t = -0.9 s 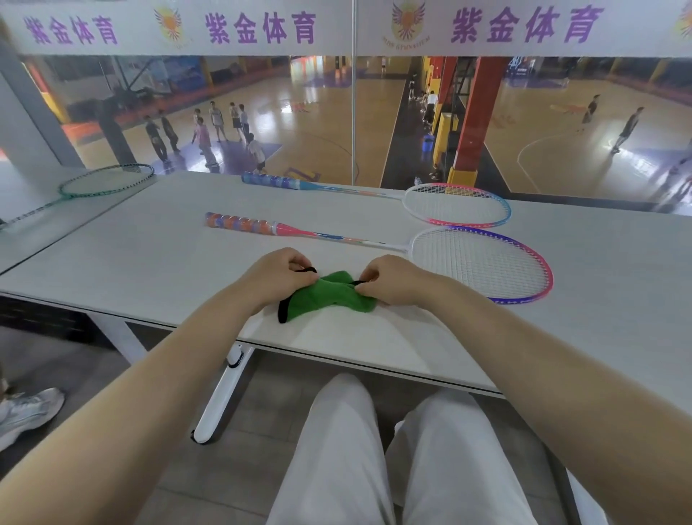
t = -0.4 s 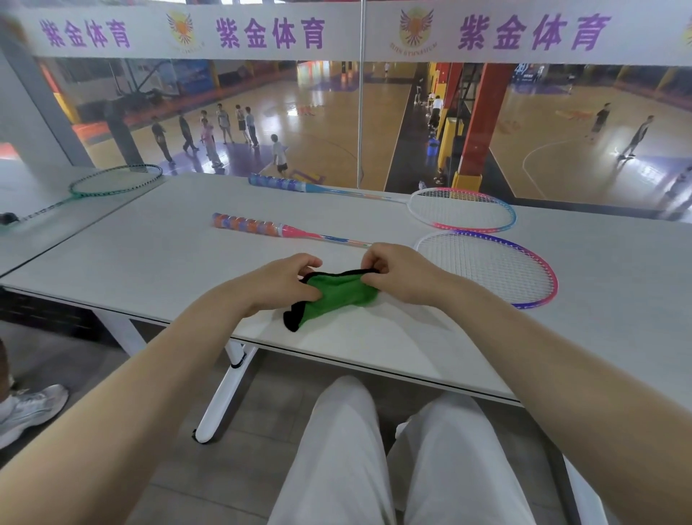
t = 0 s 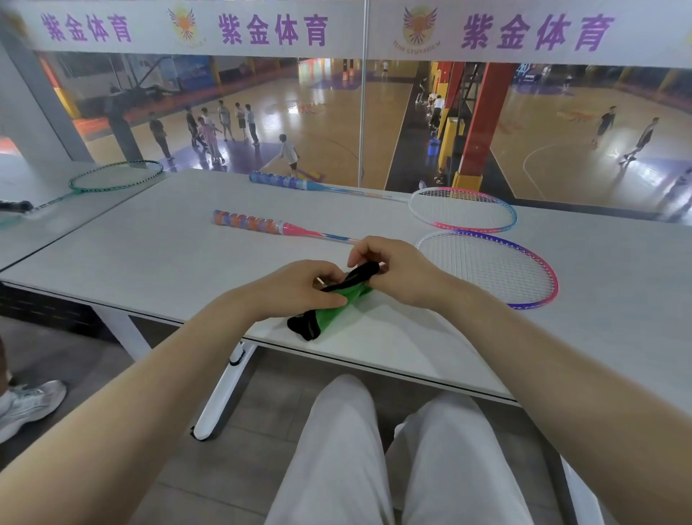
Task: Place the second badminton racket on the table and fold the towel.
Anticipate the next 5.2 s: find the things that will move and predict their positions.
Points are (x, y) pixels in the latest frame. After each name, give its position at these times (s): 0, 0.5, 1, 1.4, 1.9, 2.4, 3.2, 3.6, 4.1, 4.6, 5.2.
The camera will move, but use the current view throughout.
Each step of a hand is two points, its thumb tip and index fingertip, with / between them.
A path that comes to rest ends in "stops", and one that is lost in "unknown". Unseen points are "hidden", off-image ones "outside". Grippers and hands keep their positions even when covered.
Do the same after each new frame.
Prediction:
green towel with black trim: (333, 301) (340, 303) (328, 281) (329, 301) (332, 300) (340, 302) (334, 294) (323, 258) (304, 216) (239, 184) (206, 187)
left hand: (346, 296)/(350, 288) (322, 303)/(326, 290) (311, 254)/(326, 244) (312, 273)/(314, 262) (324, 321)/(329, 294) (331, 339)/(345, 315) (324, 257)/(319, 263) (311, 234)/(320, 231) (297, 192)/(304, 190) (221, 166)/(233, 161) (193, 173)/(204, 170)
right hand: (376, 280)/(352, 265) (382, 292)/(351, 276) (367, 265)/(359, 265) (363, 277)/(357, 270) (342, 342)/(351, 320) (391, 328)/(372, 318) (353, 264)/(350, 254) (342, 231)/(334, 226) (325, 200)/(316, 197) (264, 172)/(259, 172) (230, 173)/(231, 175)

